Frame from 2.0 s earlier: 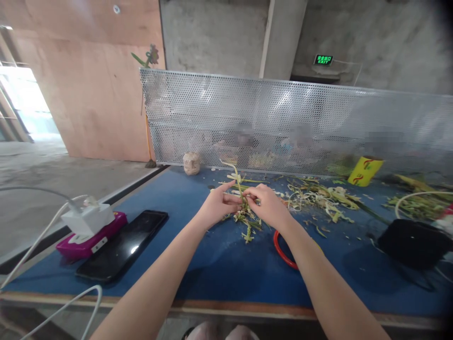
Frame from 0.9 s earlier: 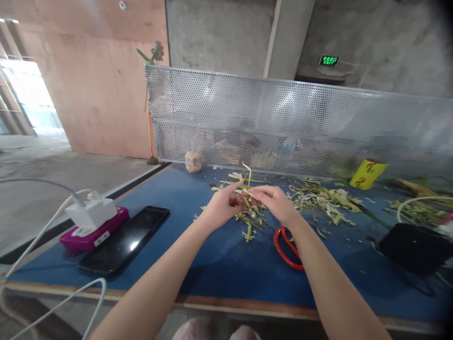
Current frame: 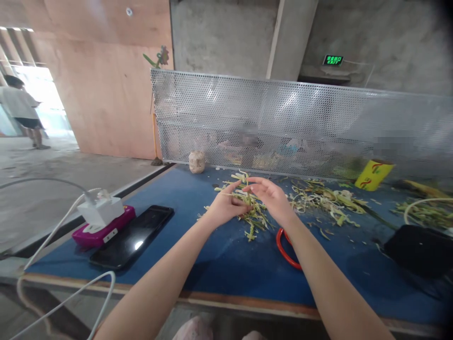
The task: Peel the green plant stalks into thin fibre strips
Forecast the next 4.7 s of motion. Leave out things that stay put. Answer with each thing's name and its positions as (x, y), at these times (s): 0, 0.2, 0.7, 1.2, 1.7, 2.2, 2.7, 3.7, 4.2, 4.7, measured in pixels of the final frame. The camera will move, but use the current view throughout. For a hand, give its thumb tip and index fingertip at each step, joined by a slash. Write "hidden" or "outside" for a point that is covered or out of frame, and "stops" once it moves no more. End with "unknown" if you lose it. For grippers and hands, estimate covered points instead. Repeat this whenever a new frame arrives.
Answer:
thin green plant stalk: (248, 194) (252, 196) (244, 203) (241, 202) (240, 204) (240, 203) (240, 201) (230, 194) (231, 190) (235, 189)
left hand: (252, 210)/(243, 183) (253, 213)/(244, 184) (248, 206)/(237, 189) (242, 205)/(237, 190) (240, 206)/(236, 191) (240, 206)/(238, 196) (241, 204)/(239, 191) (239, 192)/(236, 195) unknown
right hand: (253, 186)/(249, 179) (256, 183)/(257, 174) (248, 197)/(247, 203) (245, 204)/(245, 207) (245, 207)/(243, 209) (245, 207)/(243, 209) (245, 202)/(242, 203) (239, 212)/(229, 193) (239, 202)/(229, 194) (244, 197)/(240, 198)

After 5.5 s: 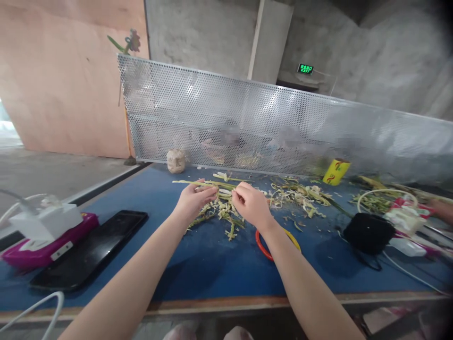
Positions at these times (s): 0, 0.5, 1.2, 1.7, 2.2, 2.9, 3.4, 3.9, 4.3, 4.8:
thin green plant stalk: (216, 187) (212, 187) (218, 188) (220, 189) (222, 190) (224, 194) (222, 192) (221, 193) (222, 192) (217, 197)
left hand: (217, 188)/(208, 179) (213, 185)/(200, 173) (223, 187)/(210, 172) (225, 192)/(210, 172) (228, 195)/(215, 170) (232, 203)/(223, 180) (230, 200)/(211, 175) (225, 197)/(206, 173) (223, 190)/(207, 176) (219, 188)/(204, 168)
right hand: (235, 193)/(237, 204) (234, 203)/(241, 213) (225, 197)/(223, 193) (227, 195)/(228, 194) (227, 194)/(229, 193) (227, 194)/(229, 194) (231, 187)/(229, 191) (229, 200)/(230, 203) (225, 194)/(227, 194) (218, 201)/(223, 208)

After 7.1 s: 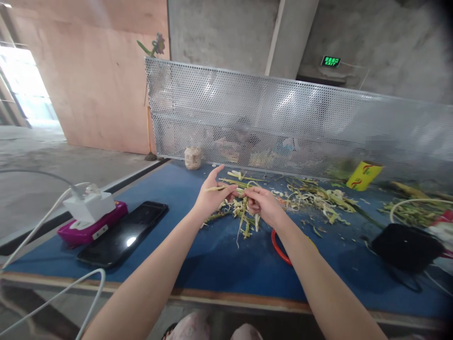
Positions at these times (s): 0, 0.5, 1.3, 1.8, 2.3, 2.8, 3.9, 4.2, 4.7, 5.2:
left hand: (239, 186)/(225, 166) (245, 189)/(237, 179) (246, 194)/(221, 169) (243, 192)/(214, 164) (240, 188)/(214, 171) (247, 194)/(225, 171) (236, 192)/(224, 166) (238, 189)/(224, 165) (237, 185)/(219, 161) (244, 197)/(231, 175)
right hand: (244, 190)/(245, 197) (246, 188)/(243, 191) (244, 191)/(246, 181) (245, 191)/(247, 177) (244, 189)/(239, 192) (244, 190)/(242, 190) (239, 194)/(237, 197) (238, 194)/(235, 195) (237, 194)/(241, 204) (245, 187)/(244, 194)

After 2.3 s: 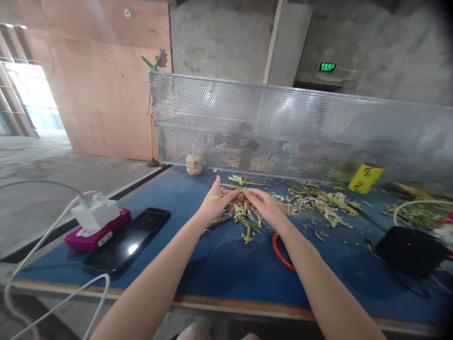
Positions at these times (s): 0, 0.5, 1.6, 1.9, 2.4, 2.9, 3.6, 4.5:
left hand: (241, 193)/(216, 177) (247, 198)/(226, 176) (237, 197)/(225, 172) (239, 194)/(225, 170) (237, 190)/(220, 166) (245, 202)/(232, 181) (245, 202)/(237, 185) (239, 194)/(228, 178)
right hand: (245, 194)/(240, 197) (245, 194)/(243, 195) (240, 199)/(238, 202) (240, 199)/(237, 200) (238, 199)/(242, 208) (246, 192)/(245, 198) (247, 192)/(244, 197) (246, 191)/(250, 196)

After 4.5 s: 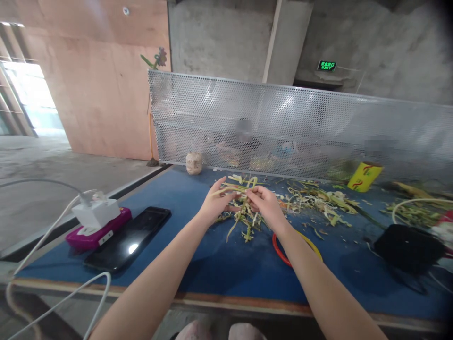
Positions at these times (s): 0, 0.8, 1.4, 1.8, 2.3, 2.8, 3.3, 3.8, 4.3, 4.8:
thin green plant stalk: (241, 190) (246, 190) (246, 185) (249, 184) (252, 188) (237, 187) stops
left hand: (238, 193)/(228, 177) (243, 198)/(237, 179) (238, 193)/(239, 181) (237, 206)/(238, 166) (247, 201)/(236, 165) (237, 185)/(229, 171) (243, 193)/(225, 171) (244, 196)/(223, 172) (235, 187)/(220, 177) (240, 190)/(223, 177)
right hand: (246, 190)/(249, 195) (249, 188)/(245, 192) (250, 190)/(249, 186) (253, 189)/(252, 184) (252, 190)/(251, 187) (244, 193)/(245, 190) (245, 194)/(243, 186) (245, 197)/(242, 187) (243, 196)/(246, 196) (232, 201)/(234, 205)

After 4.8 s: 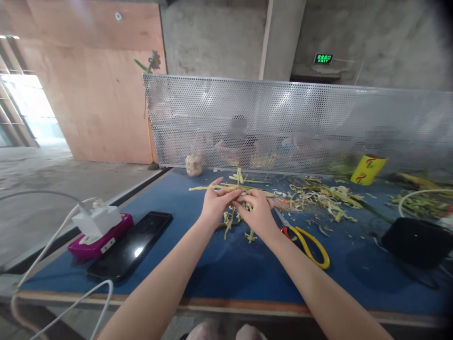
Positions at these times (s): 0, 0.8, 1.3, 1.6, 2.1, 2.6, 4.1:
left hand: (241, 191)/(224, 178) (239, 190)/(218, 174) (241, 197)/(234, 184) (243, 196)/(232, 181) (241, 198)/(242, 193) (242, 199)/(237, 188) (244, 197)/(235, 186)
right hand: (234, 202)/(236, 206) (236, 204)/(238, 205) (246, 199)/(242, 200) (246, 198)/(244, 197) (251, 197)/(244, 197) (247, 203)/(243, 201) (245, 196)/(246, 191)

